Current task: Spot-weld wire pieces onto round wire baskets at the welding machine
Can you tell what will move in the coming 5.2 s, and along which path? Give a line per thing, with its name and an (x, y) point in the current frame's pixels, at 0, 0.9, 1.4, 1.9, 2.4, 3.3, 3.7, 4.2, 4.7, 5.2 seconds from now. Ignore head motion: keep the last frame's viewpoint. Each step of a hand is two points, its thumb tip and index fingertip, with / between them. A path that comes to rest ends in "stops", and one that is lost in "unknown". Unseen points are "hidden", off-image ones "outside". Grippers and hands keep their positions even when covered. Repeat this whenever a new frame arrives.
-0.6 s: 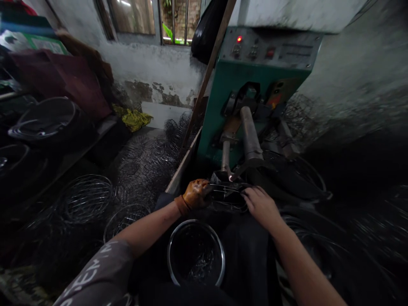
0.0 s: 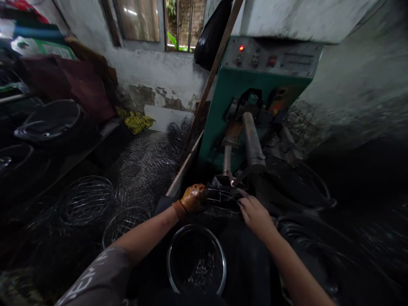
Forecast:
round wire basket: (224, 197) (225, 201) (221, 199) (216, 198) (208, 197) (209, 192) (210, 197) (217, 196) (221, 196) (223, 196)
right hand: (242, 201)/(237, 202) (237, 198)/(237, 201) (238, 206)/(241, 212) (243, 203)/(247, 209) (246, 197)/(248, 204) (225, 203)/(227, 207) (222, 205)/(225, 210) (229, 197)/(230, 202) (235, 194)/(236, 199) (234, 195)/(235, 201)

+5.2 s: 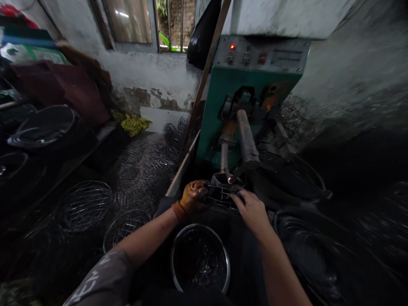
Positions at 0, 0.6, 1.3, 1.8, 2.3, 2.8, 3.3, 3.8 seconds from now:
round wire basket: (221, 195) (227, 197) (227, 199) (228, 196) (227, 191) (227, 189) stops
left hand: (213, 202)/(207, 196) (212, 202)/(209, 197) (212, 203)/(211, 197) (214, 199)/(213, 194) (213, 196)/(213, 191) (214, 196)/(215, 188) (217, 196)/(216, 188) (220, 194)/(218, 184)
right hand: (232, 194)/(233, 200) (237, 200)/(237, 208) (238, 202)/(240, 209) (237, 195)/(240, 199) (239, 193)/(239, 195) (238, 192)/(242, 194) (237, 190)/(240, 192) (238, 187)/(241, 190)

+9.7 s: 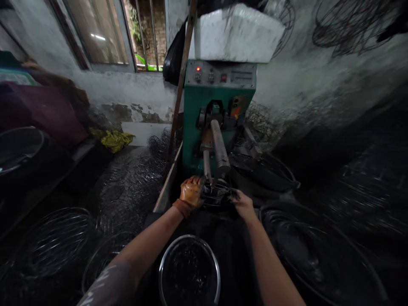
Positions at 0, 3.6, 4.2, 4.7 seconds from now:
round wire basket: (217, 194) (209, 195) (203, 192) (204, 191)
left hand: (204, 197)/(206, 178) (195, 201)/(193, 185) (194, 198)/(189, 185) (195, 198)/(191, 185)
right hand: (233, 196)/(230, 189) (226, 192)/(220, 189) (218, 187)/(212, 185) (218, 188)/(212, 184)

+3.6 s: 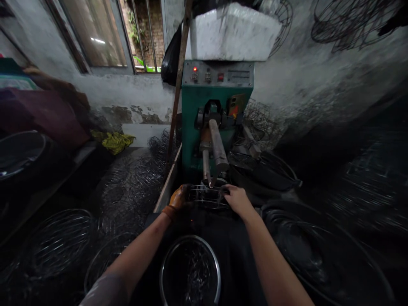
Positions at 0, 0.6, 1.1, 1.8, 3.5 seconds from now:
left hand: (194, 202)/(192, 187) (193, 199)/(188, 187) (194, 199)/(189, 186) (199, 200)/(199, 180) (196, 199)/(196, 186)
right hand: (224, 193)/(218, 189) (216, 188)/(211, 186) (216, 189)/(211, 185) (231, 197)/(227, 190) (229, 196)/(223, 192)

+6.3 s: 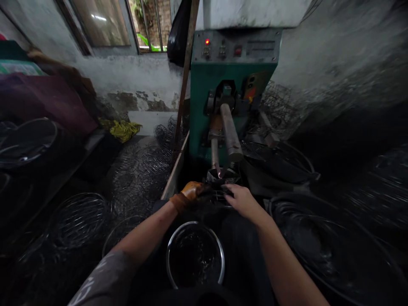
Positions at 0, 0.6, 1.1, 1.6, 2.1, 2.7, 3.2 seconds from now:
round wire basket: (214, 196) (218, 193) (219, 181) stops
left hand: (209, 198)/(208, 198) (212, 198)/(211, 195) (213, 184)/(213, 183) (213, 184)/(214, 183) (217, 183)/(218, 180) (217, 182)/(218, 177) (214, 178)/(215, 177)
right hand: (226, 194)/(218, 187) (227, 188)/(224, 191) (231, 199)/(228, 197) (230, 203)/(226, 201) stops

